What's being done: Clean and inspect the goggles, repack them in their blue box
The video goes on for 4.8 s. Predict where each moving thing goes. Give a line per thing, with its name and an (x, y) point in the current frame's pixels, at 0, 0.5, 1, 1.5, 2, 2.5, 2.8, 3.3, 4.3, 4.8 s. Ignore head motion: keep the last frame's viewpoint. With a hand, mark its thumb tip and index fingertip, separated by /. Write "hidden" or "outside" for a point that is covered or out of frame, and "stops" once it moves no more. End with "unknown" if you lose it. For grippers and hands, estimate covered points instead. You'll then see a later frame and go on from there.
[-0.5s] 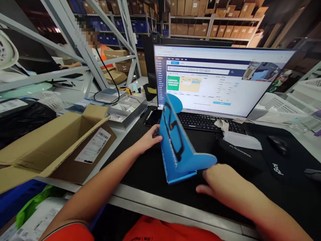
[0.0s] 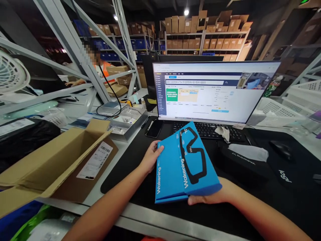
blue goggles box: (185, 164) (168, 152) (169, 153) (164, 152) (158, 158) (148, 156) stops
black zippered glasses case: (242, 167) (242, 167) (242, 167) (242, 167) (240, 156) (243, 144) (227, 153) (194, 151) (205, 144) (226, 165)
left hand: (164, 145)/(162, 143) (164, 147)/(172, 146) (157, 149)/(167, 151) (159, 152)/(159, 144) (154, 153)/(157, 153) (147, 141)/(140, 130) (216, 186)/(191, 141) (199, 154)/(188, 136) (220, 158)/(191, 129) (223, 186)/(222, 147)
right hand: (189, 213)/(176, 188) (180, 177)/(176, 160) (183, 182)/(165, 179) (187, 181)/(178, 178) (230, 163)/(224, 144) (239, 152)/(242, 121) (222, 155)/(225, 126) (206, 177)/(195, 148) unknown

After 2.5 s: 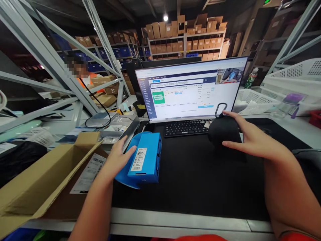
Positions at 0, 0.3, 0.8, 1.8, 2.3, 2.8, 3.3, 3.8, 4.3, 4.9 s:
black zippered glasses case: (225, 133) (210, 143) (182, 148) (190, 141) (211, 157) (186, 137) (189, 147) (186, 163) stops
grey cloth pouch with blue drawstring: hidden hidden hidden hidden hidden hidden (190, 138) (193, 149) (218, 134) (202, 130)
left hand: (139, 145)/(131, 136) (205, 175)/(180, 138) (185, 148)/(176, 134) (204, 148)/(179, 127) (213, 174)/(208, 139) (193, 137)/(179, 130) (193, 156)/(187, 139) (187, 164)/(184, 154) (178, 167)/(178, 163) (182, 162)/(179, 170)
right hand: (222, 141)/(222, 113) (205, 145)/(206, 120) (195, 168)/(185, 144) unknown

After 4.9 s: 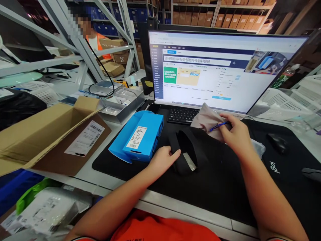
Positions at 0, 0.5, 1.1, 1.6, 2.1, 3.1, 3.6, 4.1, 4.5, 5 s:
black zippered glasses case: (185, 151) (185, 151) (183, 136) stops
grey cloth pouch with blue drawstring: (211, 123) (232, 124) (222, 119) (185, 146) (201, 195) (192, 163) (181, 137) (194, 143) (186, 158) (188, 161)
small clear lens insert: hidden hidden (212, 104) (185, 129) (229, 113) hidden hidden hidden hidden hidden
left hand: (179, 151)/(174, 157) (176, 167)/(186, 166) (197, 166)/(203, 154) (185, 152)/(178, 138) (185, 186)/(193, 187) (183, 160)/(180, 154) (177, 143)/(172, 137) (173, 172)/(176, 141) (189, 173)/(190, 158) (189, 174)/(186, 170)
right hand: (219, 125)/(215, 117) (234, 120)/(232, 119) (226, 116)/(223, 117) (193, 147)/(186, 144) (224, 133)/(224, 120) (201, 144)/(195, 145) (200, 141)/(202, 127) (213, 137)/(213, 135) (194, 155)/(191, 160) (195, 155)/(190, 158)

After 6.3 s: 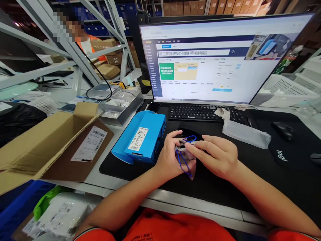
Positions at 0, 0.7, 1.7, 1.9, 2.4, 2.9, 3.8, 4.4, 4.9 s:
grey cloth pouch with blue drawstring: (186, 157) (193, 154) (192, 130) (195, 132) (168, 124) stops
clear-lens goggles: hidden hidden (233, 125) (247, 125) (232, 115) (213, 131) (213, 128) (214, 123) (222, 120)
left hand: (196, 162)/(181, 146) (189, 161)/(183, 143) (169, 130)/(170, 132) (172, 134)/(172, 135) (180, 140)/(167, 124) (197, 131)/(194, 123) (202, 119)/(192, 119) (195, 117)/(189, 116) (214, 143)/(199, 133)
right hand: (193, 153)/(187, 152) (218, 149)/(208, 154) (232, 129)/(231, 130) (248, 125)/(245, 126) (268, 108)/(256, 111) (240, 121)/(232, 122) (239, 138)/(234, 134) (240, 140)/(235, 136) (256, 125)/(245, 129)

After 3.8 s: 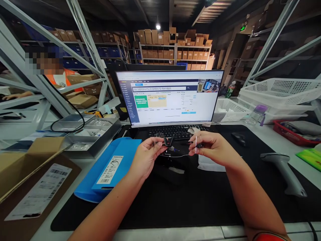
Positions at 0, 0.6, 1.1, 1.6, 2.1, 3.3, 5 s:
clear-lens goggles: (177, 147) (176, 142) (181, 139) (185, 135) (188, 146) (183, 151) hidden
left hand: (166, 141)/(162, 141) (160, 140)/(158, 139) (170, 159)/(164, 153) (168, 150)/(166, 149) (164, 150)/(166, 147) (173, 160)/(172, 159) unknown
right hand: (192, 152)/(191, 150) (194, 153)/(193, 151) (204, 140)/(202, 143) (205, 137)/(204, 139) (210, 137)/(205, 137) (212, 161)/(206, 151) outside

